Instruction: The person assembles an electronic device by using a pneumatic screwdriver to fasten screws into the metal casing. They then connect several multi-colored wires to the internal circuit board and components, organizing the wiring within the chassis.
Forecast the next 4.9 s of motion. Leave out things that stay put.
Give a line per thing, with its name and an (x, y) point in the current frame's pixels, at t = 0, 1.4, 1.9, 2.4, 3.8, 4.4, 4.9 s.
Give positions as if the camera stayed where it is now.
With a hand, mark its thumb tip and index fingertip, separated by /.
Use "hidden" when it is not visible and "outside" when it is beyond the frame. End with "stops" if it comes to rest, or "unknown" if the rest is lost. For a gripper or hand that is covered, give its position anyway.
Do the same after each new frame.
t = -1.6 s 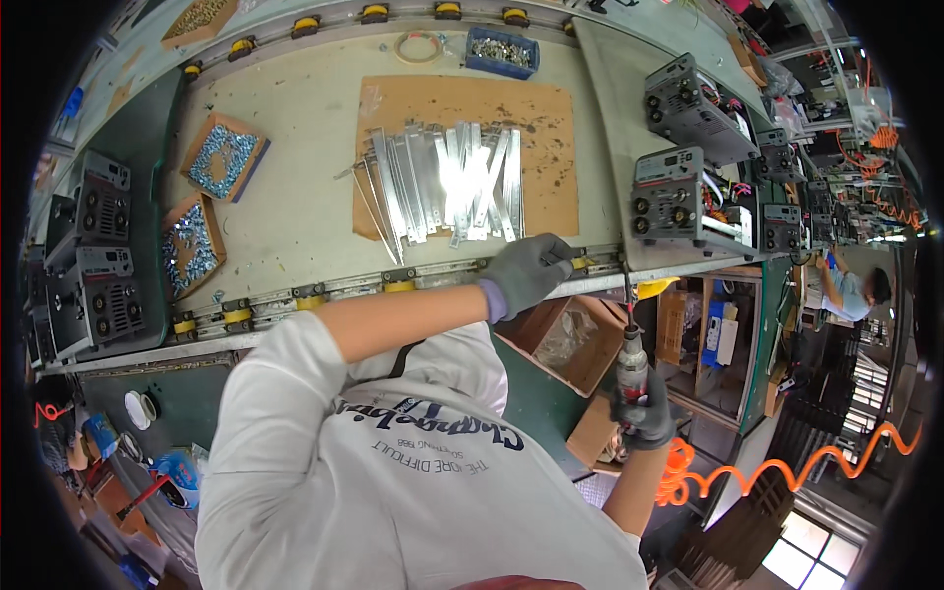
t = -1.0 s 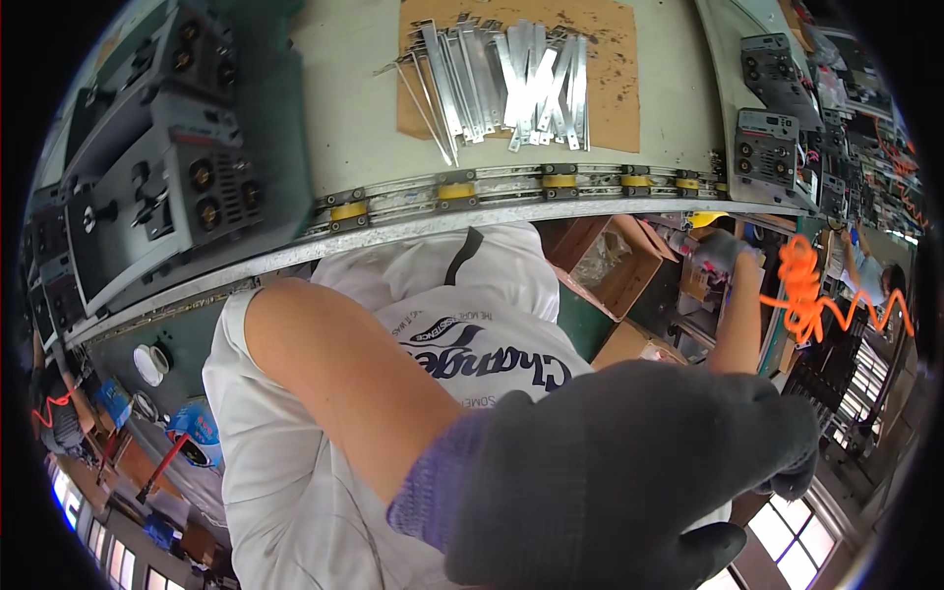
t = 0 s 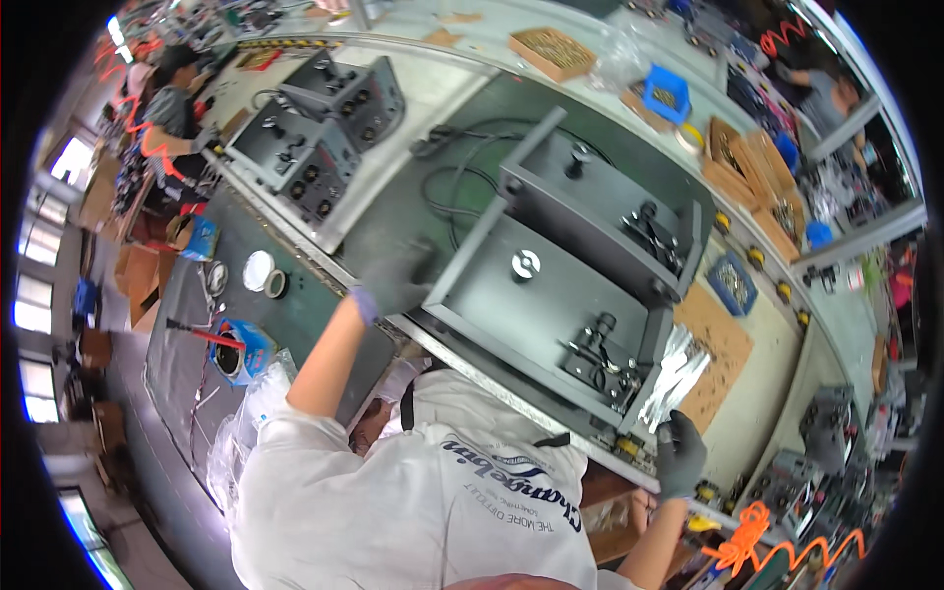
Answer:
green conveyor pallet: (465, 206) (616, 264) (608, 271) (653, 239) stops
gray metal device chassis: (549, 313) (549, 313) (549, 313) (684, 387) (629, 319) stops
gray metal device chassis: (612, 199) (805, 317) (707, 207) (687, 207) stops
white ribbon cable: hidden hidden hidden hidden hidden (606, 271) (542, 188)
red wire with white connector: hidden hidden hidden hidden hidden (596, 311) (559, 246)
left hand: (427, 282)/(427, 253) (574, 394)/(590, 374) (571, 389)/(589, 369) (629, 462)/(651, 444) (542, 242)/(551, 232) (567, 298)/(586, 268) (572, 220)/(584, 224)
right hand: (665, 431)/(675, 415) (826, 315)/(826, 307) (669, 228)/(659, 217) (790, 333)/(802, 317) (586, 316)/(598, 297) (643, 363)/(653, 344) (617, 277)/(618, 260)

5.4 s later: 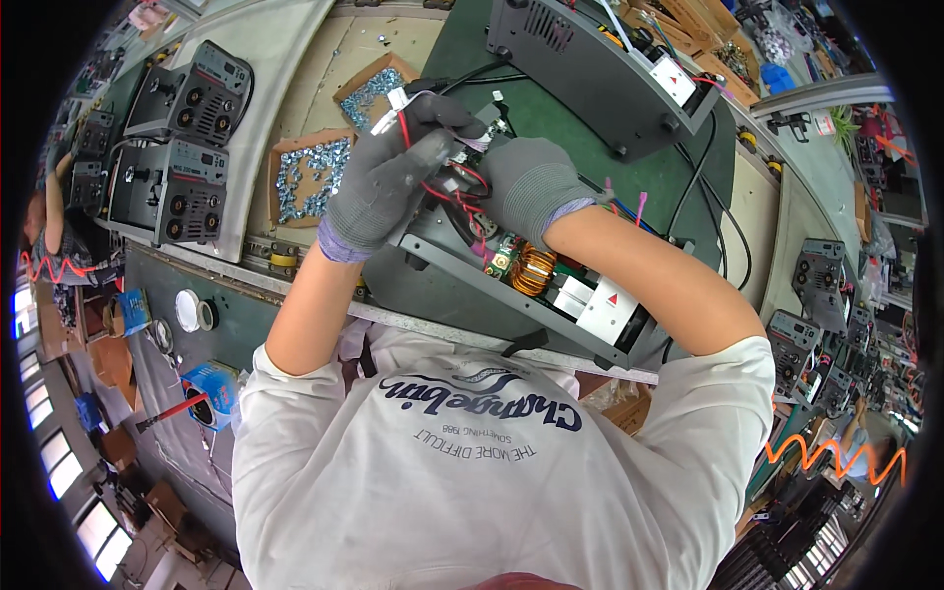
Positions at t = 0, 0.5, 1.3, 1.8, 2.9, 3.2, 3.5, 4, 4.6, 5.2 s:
gray metal device chassis: (524, 258) (518, 262) (533, 286) (542, 265) stops
white ribbon cable: (389, 121) (400, 105) (554, 197) stops
red wire with white connector: (428, 184) (432, 187) (434, 199) (543, 160) (457, 191) (458, 194) (482, 203) (448, 188) (455, 195) (458, 188)
left hand: (443, 137)/(465, 117) (448, 139)/(477, 120) (400, 158)/(456, 125) (491, 217)/(513, 169) (466, 198)/(460, 185) (474, 201)/(465, 184) (468, 196)/(466, 187) (409, 178)/(419, 174) (420, 186)/(427, 171) (428, 187)/(436, 160)
right hand: (495, 197)/(500, 185) (471, 196)/(486, 184) (495, 232)/(486, 212) (516, 176)/(519, 184) (503, 192)/(502, 178) (496, 211)/(503, 199) (503, 212)/(502, 196) (498, 189)/(506, 181) (497, 194)/(503, 183) (487, 190)/(502, 185)

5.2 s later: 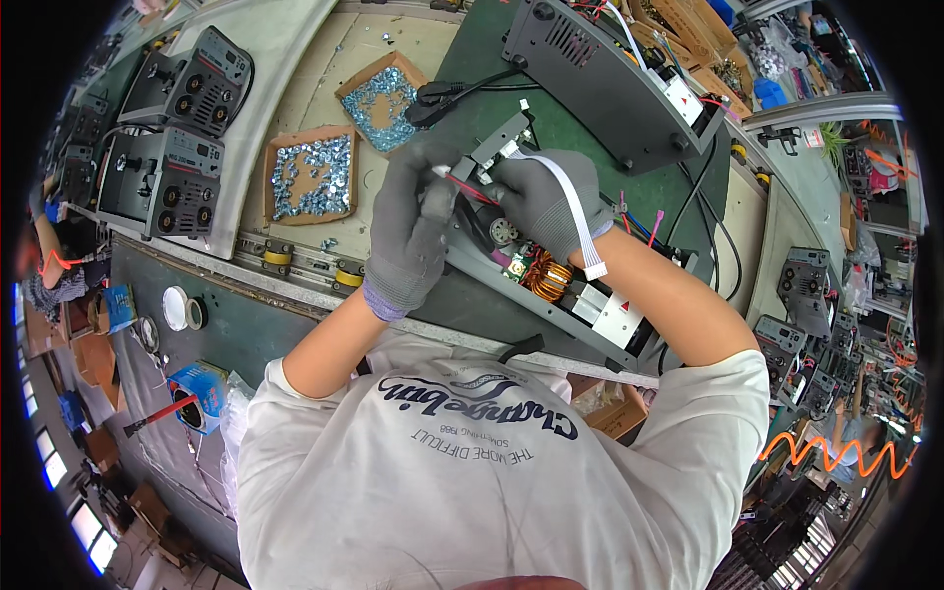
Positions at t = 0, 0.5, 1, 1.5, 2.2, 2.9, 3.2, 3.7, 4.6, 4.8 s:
white ribbon cable: (571, 199) (571, 199) (568, 176) (461, 114) (451, 108) (450, 124) (456, 132) (457, 139) (463, 148) (472, 144)
red wire with white connector: (472, 189) (476, 203) (541, 220) (553, 203) stops
left hand: (443, 186)/(450, 160) (455, 188)/(464, 153) (520, 152)/(529, 122) (504, 123)/(514, 110) (488, 120)/(496, 108) (484, 130)/(492, 109) (493, 134)/(497, 112) (503, 134)/(503, 116) (510, 138)/(513, 121) (513, 137)/(516, 121)
right hand: (494, 192)/(509, 188) (497, 212)/(502, 191) (543, 220)/(530, 198) (532, 147)/(525, 154) (530, 156)/(545, 158) (523, 151)/(536, 150) (553, 98)/(554, 105) (562, 138)/(556, 128) (536, 143)/(541, 109) (539, 152)/(521, 109)

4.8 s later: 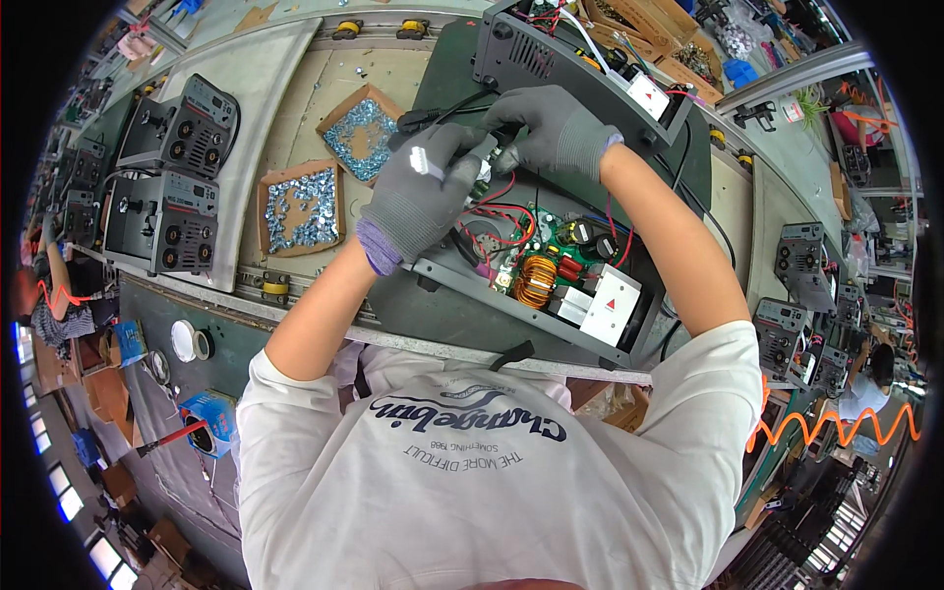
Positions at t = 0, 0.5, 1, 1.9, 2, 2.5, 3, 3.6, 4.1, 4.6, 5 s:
gray metal device chassis: (534, 265) (538, 267) (548, 275) (548, 278) (548, 278) (541, 271) (522, 270) (524, 268) (523, 268) (520, 272) (517, 276)
white ribbon cable: (429, 165) (456, 186) (550, 218) (560, 237) (560, 235) hidden hidden hidden hidden hidden hidden
left hand: (474, 154)/(477, 139) (500, 182)/(500, 164) (513, 197)/(522, 171) (556, 268)/(573, 227) (554, 264)/(578, 224) (513, 235)/(512, 217) (483, 227)/(474, 214) (478, 238)/(470, 231) (476, 237)/(469, 228) stops
right hand: (505, 164)/(484, 126) (559, 201)/(537, 166) (568, 215)/(545, 215) (574, 205)/(555, 219) (576, 203)/(555, 219) (571, 229)/(564, 216) (552, 257)/(554, 237) (568, 257)/(565, 231) stops

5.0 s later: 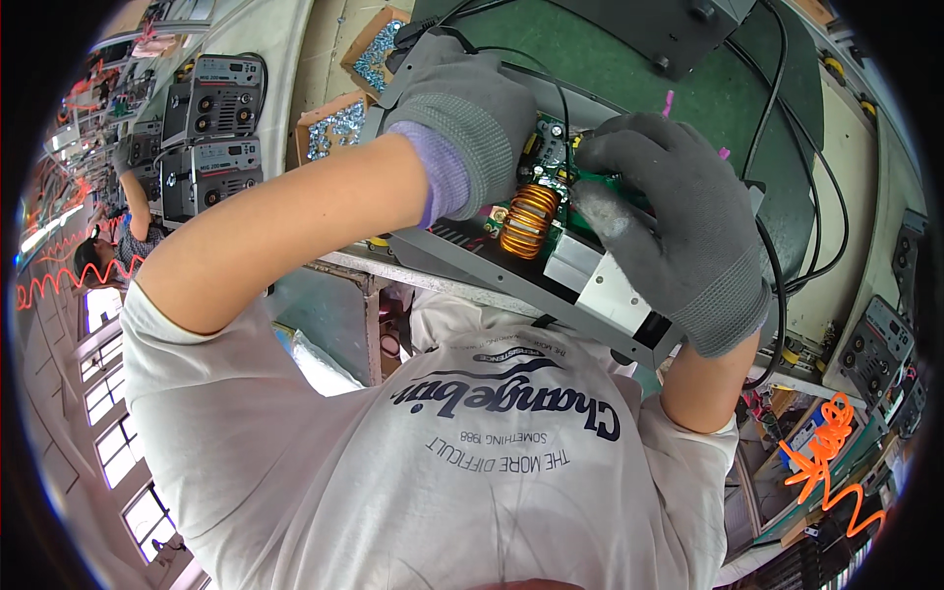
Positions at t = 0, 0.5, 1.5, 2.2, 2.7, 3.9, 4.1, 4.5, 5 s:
gray metal device chassis: (543, 218) (536, 217) (503, 226) (527, 209) (532, 209) (542, 235) (545, 241) (555, 225) (529, 287)
red wire with white connector: hidden (468, 185) (374, 174) (416, 130) (424, 135) (424, 248) stops
left hand: (493, 168)/(489, 143) (468, 168)/(467, 142) (398, 183)/(390, 145) (389, 109)/(382, 79) (408, 148)/(407, 71) (388, 218)/(373, 140) (484, 112)/(508, 61) (643, 163)/(627, 140) (590, 300)/(614, 159)
right hand: (602, 201)/(606, 160) (607, 190)/(612, 162) (418, 190)/(419, 174) (454, 117)/(470, 112) (458, 117)/(483, 111) (688, 41)/(691, 37) (712, 150)/(716, 136) (762, 273)/(745, 213) (644, 386)/(629, 375)

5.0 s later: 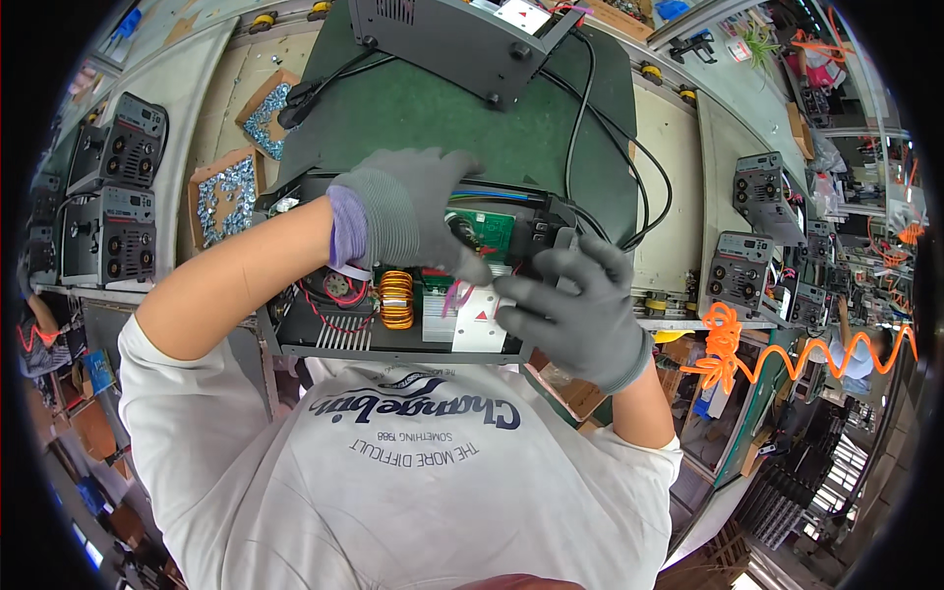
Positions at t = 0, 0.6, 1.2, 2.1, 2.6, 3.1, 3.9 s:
gray metal device chassis: (413, 280) (382, 304) (382, 307) (382, 288) (391, 271) (393, 228) (385, 231)
left hand: (465, 271)/(465, 167) (441, 273)/(443, 235) (453, 278)/(443, 216) (441, 324)/(434, 183) (433, 265)/(431, 138) (436, 138)/(448, 111) (488, 148)/(489, 138)
right hand: (530, 325)/(514, 316) (484, 260)/(486, 245) (486, 265)/(483, 245) (489, 256)/(489, 241) (470, 183)/(467, 176) (475, 140)/(485, 131) (535, 175)/(533, 171)

